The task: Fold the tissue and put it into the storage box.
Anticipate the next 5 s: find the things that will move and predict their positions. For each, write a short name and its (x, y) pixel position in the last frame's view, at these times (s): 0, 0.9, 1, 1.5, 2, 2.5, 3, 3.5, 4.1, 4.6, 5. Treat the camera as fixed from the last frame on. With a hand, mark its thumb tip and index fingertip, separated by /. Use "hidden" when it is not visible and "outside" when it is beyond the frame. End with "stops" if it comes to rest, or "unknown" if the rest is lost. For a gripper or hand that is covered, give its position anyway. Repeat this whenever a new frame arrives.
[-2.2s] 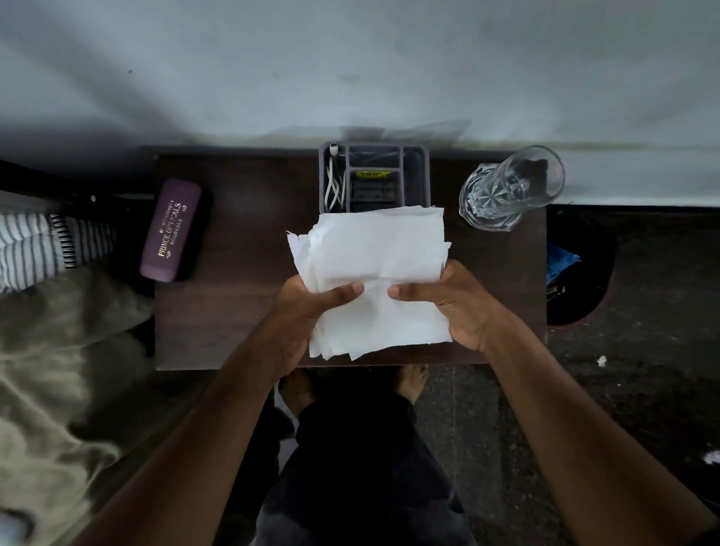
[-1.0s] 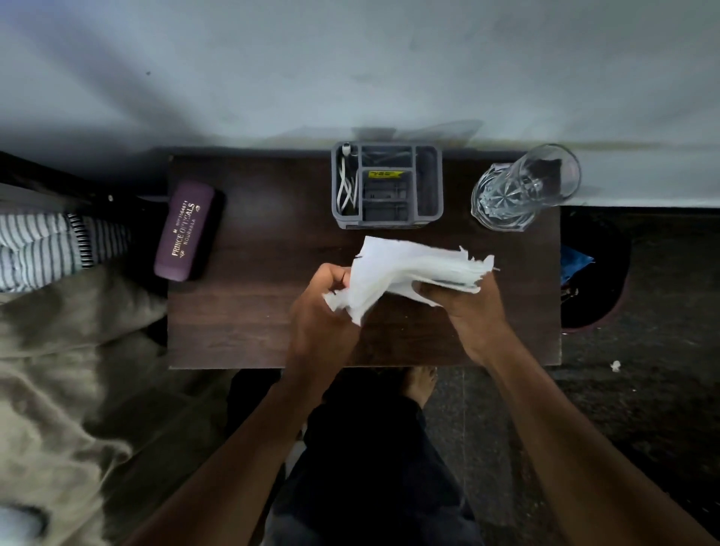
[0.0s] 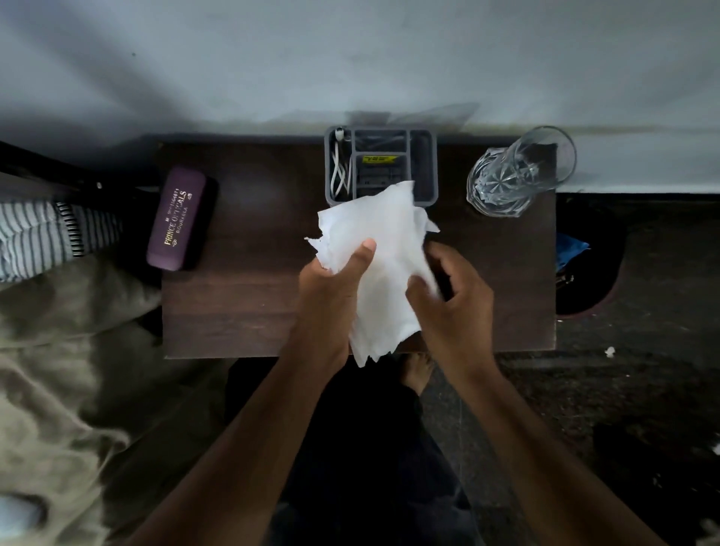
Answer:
white tissue stack: (380, 268) (377, 274) (377, 274) (421, 241) (513, 150) (488, 112) (455, 120) (448, 133) (445, 144) (439, 147) (439, 147)
left hand: (369, 246)/(370, 250) (364, 215)/(378, 241) (364, 213)/(378, 242) (403, 240)/(404, 229) (426, 187)/(424, 164) (395, 115)/(409, 119) (392, 117)/(410, 132) (414, 95)/(437, 117) (392, 85)/(424, 137) (181, 192)/(236, 195) (135, 263)/(138, 258)
right hand: (414, 281)/(410, 249) (389, 293)/(385, 279) (389, 293)/(382, 282) (402, 295)/(397, 262) (454, 175)/(489, 162) (437, 142)/(453, 135) (424, 151)/(448, 142) (420, 176)/(435, 150) (428, 164)/(440, 164) (354, 269)/(361, 246) (190, 212)/(193, 183)

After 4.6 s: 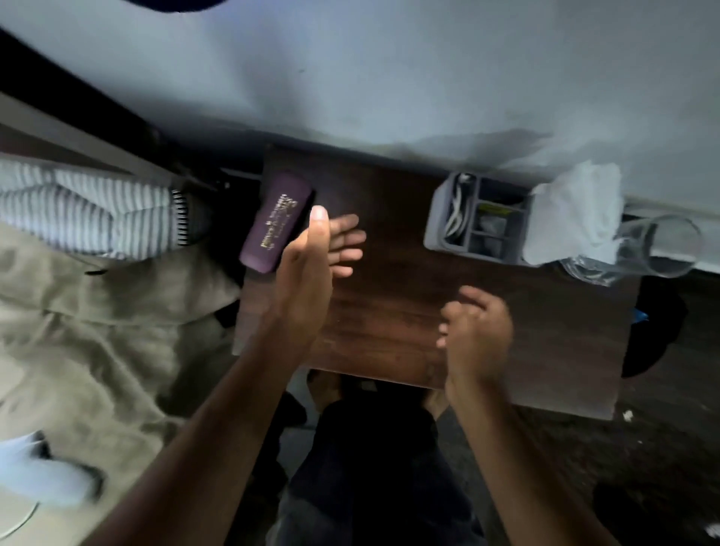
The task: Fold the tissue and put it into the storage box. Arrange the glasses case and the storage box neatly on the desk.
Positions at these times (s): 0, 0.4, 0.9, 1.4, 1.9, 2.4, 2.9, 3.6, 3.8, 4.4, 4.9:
purple glasses case: (276, 222) (277, 223) (301, 226) (355, 207) (351, 202) stops
left hand: (312, 210)/(356, 219) (240, 265)/(246, 261) (242, 248)/(247, 246) (315, 192)/(318, 174) (313, 191)/(321, 191) (422, 224)/(419, 185) (476, 235)/(433, 207) (363, 234)/(350, 217) (320, 228)/(294, 199) (310, 238)/(312, 185) (315, 258)/(305, 199)
right hand: (445, 310)/(456, 288) (303, 225)/(307, 195) (337, 230)/(342, 192) (369, 258)/(410, 219) (366, 246)/(405, 208) (516, 315)/(530, 283) (528, 295)/(529, 240) (413, 311)/(409, 274) (378, 266)/(402, 216) (383, 260)/(402, 217) (401, 280)/(394, 262)

